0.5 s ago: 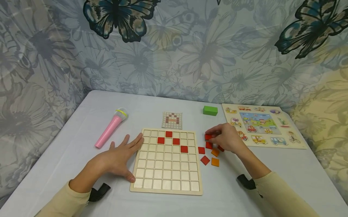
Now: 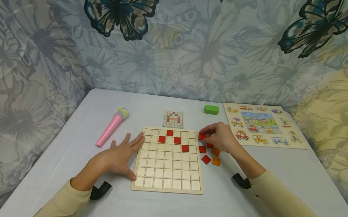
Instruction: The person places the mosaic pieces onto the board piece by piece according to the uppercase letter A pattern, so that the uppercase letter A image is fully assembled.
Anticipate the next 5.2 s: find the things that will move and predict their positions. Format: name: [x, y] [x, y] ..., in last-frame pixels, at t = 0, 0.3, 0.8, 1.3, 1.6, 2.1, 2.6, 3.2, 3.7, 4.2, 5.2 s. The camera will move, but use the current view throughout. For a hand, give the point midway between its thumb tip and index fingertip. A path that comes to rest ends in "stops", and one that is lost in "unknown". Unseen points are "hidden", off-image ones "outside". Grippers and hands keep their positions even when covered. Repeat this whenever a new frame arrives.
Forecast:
red square tile: [202, 136] [196, 137] [187, 139] [178, 141] [175, 142] [167, 142] [160, 144] [155, 146] stops
right hand: [207, 137] [200, 139] [191, 141] [182, 143] [178, 143] [171, 144] [165, 146] [159, 147] [159, 148] [158, 148] [171, 142]

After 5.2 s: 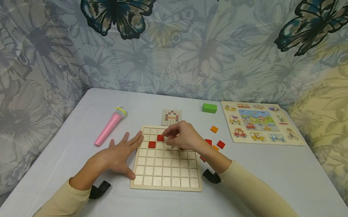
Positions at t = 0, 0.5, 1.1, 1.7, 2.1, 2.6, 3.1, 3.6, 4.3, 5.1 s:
red square tile: [209, 142] hidden hidden [209, 142] [209, 142] [208, 142] [207, 142] [203, 143] [192, 148] [185, 152]
right hand: [170, 141] [190, 140] [207, 138] [212, 143] [214, 143] [213, 144] [212, 143] [208, 145] [197, 150] [190, 154]

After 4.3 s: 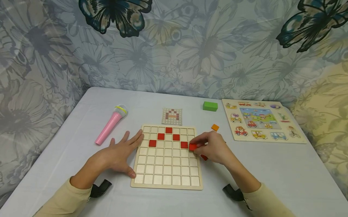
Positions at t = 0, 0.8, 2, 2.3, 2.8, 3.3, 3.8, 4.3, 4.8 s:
red square tile: [192, 147] [186, 151] stops
right hand: [198, 149] [191, 152] [191, 154] [191, 154] [192, 153] [205, 146] [221, 142] [227, 143] [226, 145]

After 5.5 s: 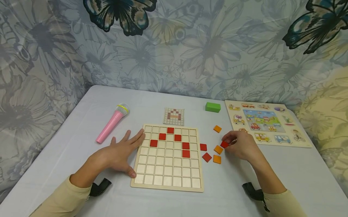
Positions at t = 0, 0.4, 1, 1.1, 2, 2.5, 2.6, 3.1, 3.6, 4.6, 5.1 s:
red square tile: [225, 144] [225, 144] [222, 141] [220, 141] [200, 142] [185, 142] [182, 142] [172, 145] [160, 149] [152, 151] [152, 151]
right hand: [229, 147] [230, 146] [226, 143] [225, 142] [206, 143] [190, 144] [188, 144] [177, 147] [166, 151] [157, 153] [157, 154]

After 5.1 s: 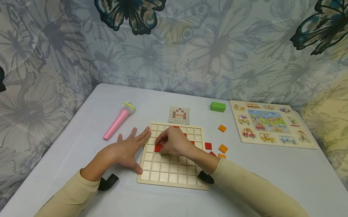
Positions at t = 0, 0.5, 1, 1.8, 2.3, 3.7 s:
right hand: [163, 151] [168, 148] [187, 142] [214, 143] [212, 147] [215, 145]

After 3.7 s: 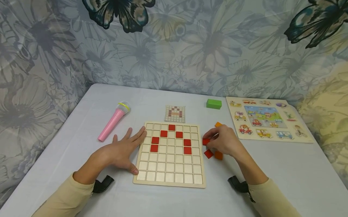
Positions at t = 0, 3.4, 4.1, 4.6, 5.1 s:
red square tile: [206, 142] [188, 159] stops
right hand: [211, 143] [194, 161] [194, 160] [200, 152] [211, 147]

